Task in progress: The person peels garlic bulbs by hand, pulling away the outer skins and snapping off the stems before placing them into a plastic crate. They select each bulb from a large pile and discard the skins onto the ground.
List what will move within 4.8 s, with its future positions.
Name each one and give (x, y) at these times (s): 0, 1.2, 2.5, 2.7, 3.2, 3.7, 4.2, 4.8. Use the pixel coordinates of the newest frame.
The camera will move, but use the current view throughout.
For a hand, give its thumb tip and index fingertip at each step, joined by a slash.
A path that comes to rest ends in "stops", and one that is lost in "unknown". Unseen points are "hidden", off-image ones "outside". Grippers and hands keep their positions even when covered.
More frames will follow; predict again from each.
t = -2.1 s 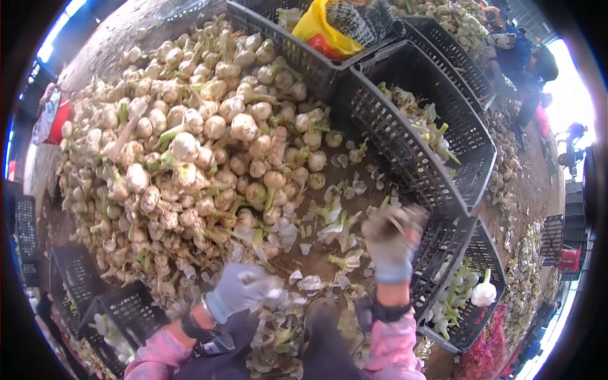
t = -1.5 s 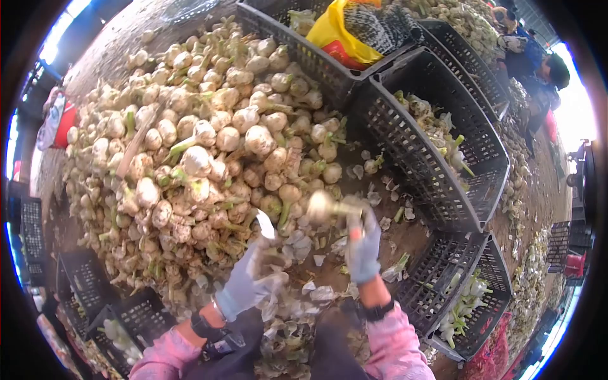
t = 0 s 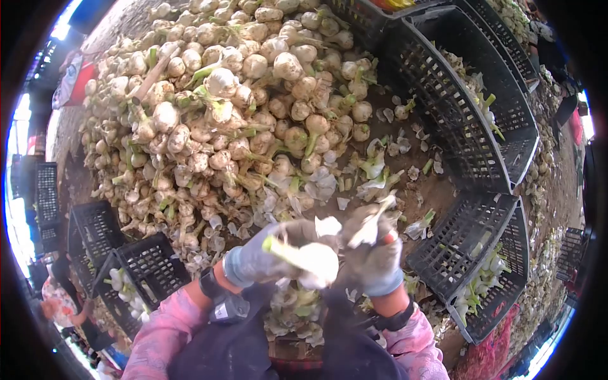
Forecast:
large garlic bulb with stem: (313, 262) (321, 259) (321, 244) (318, 245) (318, 246) (313, 249) (360, 217) (531, 292)
left hand: (311, 265)/(323, 227) (304, 251)/(312, 252) (312, 261)/(305, 249) (308, 261)/(303, 251) (311, 260)/(300, 257) (292, 234)/(297, 234) (277, 235)/(283, 246) (315, 267)/(319, 246)
right hand: (378, 220)/(368, 211) (328, 280)/(317, 231) (329, 266)/(331, 225) (328, 268)/(330, 227) (328, 269)/(328, 227) (325, 269)/(321, 221) (384, 217)/(353, 201) (423, 135)/(427, 130)

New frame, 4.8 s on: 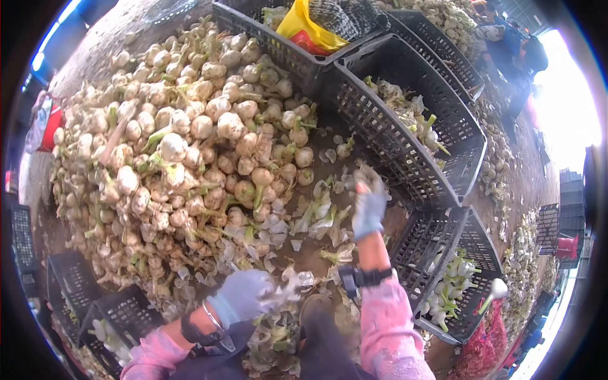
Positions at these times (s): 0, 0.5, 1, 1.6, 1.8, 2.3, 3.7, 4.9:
small garlic bulb with stem: (344, 150) (294, 206) (265, 280) (271, 284) (264, 274) (264, 270) (277, 271) hidden
left hand: (275, 305)/(275, 287) (268, 260)/(260, 232) (283, 294)/(263, 259) (280, 291)/(276, 254) (257, 262)/(281, 250) (253, 283)/(265, 254) (260, 266)/(264, 264) (258, 324)/(262, 309)
right hand: (359, 174)/(364, 167) (313, 202)/(309, 198) (277, 279)/(272, 265) (288, 288)/(280, 272) (286, 277)/(280, 262) (301, 251)/(297, 247) (289, 278)/(280, 252) (264, 258)/(256, 248)

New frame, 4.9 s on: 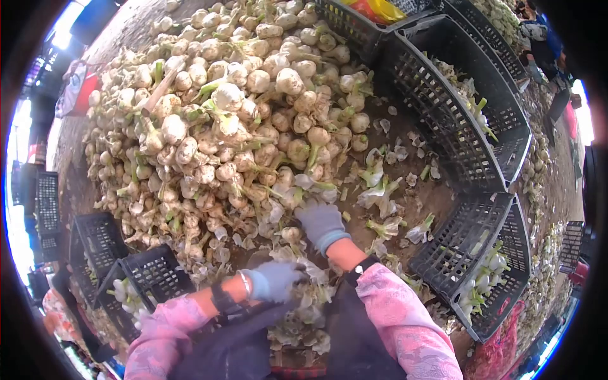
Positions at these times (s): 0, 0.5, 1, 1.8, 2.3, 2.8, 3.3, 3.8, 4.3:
small garlic bulb with stem: hidden (297, 235) (309, 241) (310, 241) (321, 236) (312, 255) (335, 241) (329, 240) (329, 238)
left hand: (295, 292)/(301, 276) (312, 248)/(297, 205) (325, 265)/(314, 211) (329, 264)/(308, 195) (313, 243)/(315, 209) (304, 267)/(317, 240) (324, 260)/(324, 227) (317, 242)/(313, 233) (305, 234)/(307, 234)
right hand: (311, 222)/(304, 211) (316, 242)/(318, 216) (321, 243)/(312, 229) (321, 246)/(319, 227) (335, 243)/(334, 238) (363, 220)/(355, 213) (338, 251)/(342, 215) (335, 250)/(345, 227) (341, 243)/(331, 221)

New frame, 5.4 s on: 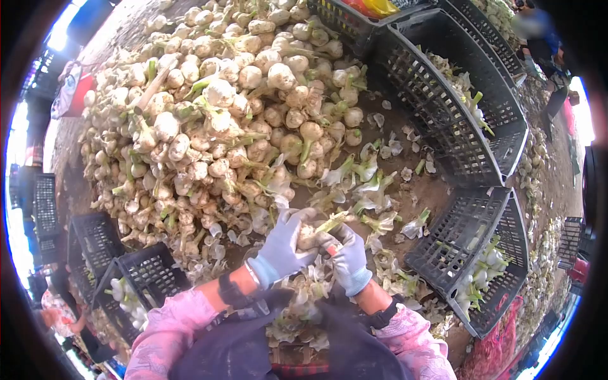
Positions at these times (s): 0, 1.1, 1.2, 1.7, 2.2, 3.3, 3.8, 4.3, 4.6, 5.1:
garlic bulb with long stem: (309, 235) (310, 234) (309, 233) (312, 229) (312, 228) (309, 226) (311, 227) (310, 224) stops
left hand: (314, 251)/(307, 213) (324, 257)/(314, 206) (321, 250)/(310, 201) (321, 243)/(313, 200) (329, 253)/(312, 201) (324, 248)/(313, 198) (316, 247)/(315, 204) (306, 244)/(310, 202) (324, 232)/(308, 197) (321, 235)/(307, 195)
right hand: (320, 236)/(318, 228) (329, 238)/(323, 219) (340, 235)/(328, 217) (324, 234)/(331, 225) (334, 228)/(329, 228) (343, 225)/(336, 220) (342, 226)/(336, 222) (359, 213)/(360, 200) (323, 229)/(332, 214) (327, 225)/(335, 218)

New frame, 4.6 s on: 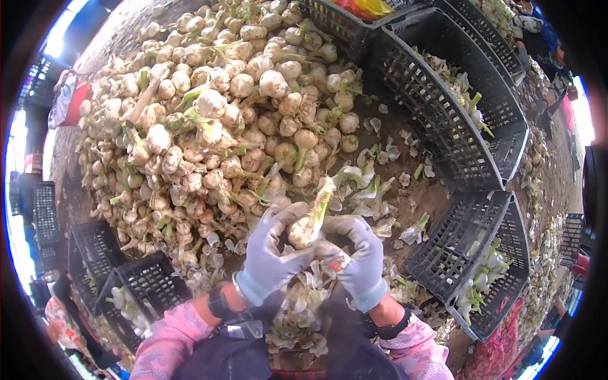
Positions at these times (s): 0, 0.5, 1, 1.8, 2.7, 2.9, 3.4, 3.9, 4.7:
garlic bulb with long stem: (304, 232) (305, 235) (310, 255) (304, 235) (328, 244) (322, 246) (334, 260) (318, 275) hidden
left hand: (317, 247)/(301, 211) (314, 249)/(299, 210) (316, 271)/(320, 232) (314, 253)/(304, 216) (309, 257)/(310, 222) (311, 257)/(301, 247) (269, 228)/(273, 221) (303, 248)/(301, 241) (299, 242)/(296, 226)
right hand: (316, 245)/(325, 228) (321, 239)/(329, 232) (355, 215)/(350, 214) (326, 246)/(329, 239) (345, 249)/(334, 226) (328, 261)/(330, 240) (365, 258)/(328, 238) (333, 276)/(305, 248) (304, 175)/(300, 167)

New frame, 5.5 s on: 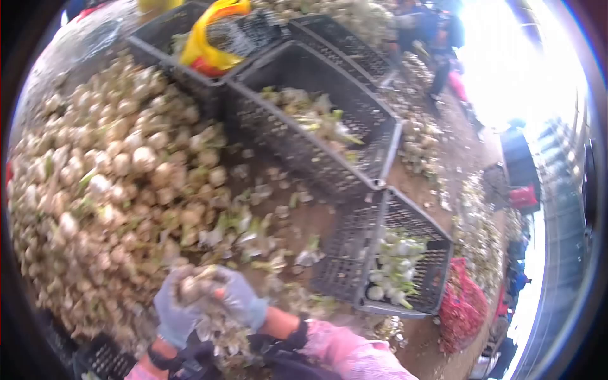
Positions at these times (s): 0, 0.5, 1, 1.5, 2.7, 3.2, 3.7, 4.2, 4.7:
garlic bulb with stem: (193, 287) (193, 284) (192, 286) (197, 287) (206, 294) (209, 291) (349, 301) hidden hidden
garlic bulb with green stem: (166, 214) (166, 214) (166, 214) (166, 214) (166, 214) (166, 214) (166, 214) (176, 247) (181, 292)
left hand: (206, 294)/(189, 271) (209, 292)/(188, 266) (204, 296)/(188, 268) (200, 295)/(200, 269) (196, 301)/(190, 289) (195, 292)/(192, 287) (164, 286)/(172, 291) (184, 287)/(162, 260) (203, 306)/(181, 270)
right hand: (202, 283)/(196, 278) (206, 287)/(199, 272) (207, 288)/(196, 271) (212, 288)/(205, 275) (214, 304)/(207, 277) (213, 294)/(206, 273) (319, 262)/(300, 282) (187, 247)/(181, 234) (196, 288)/(191, 277)

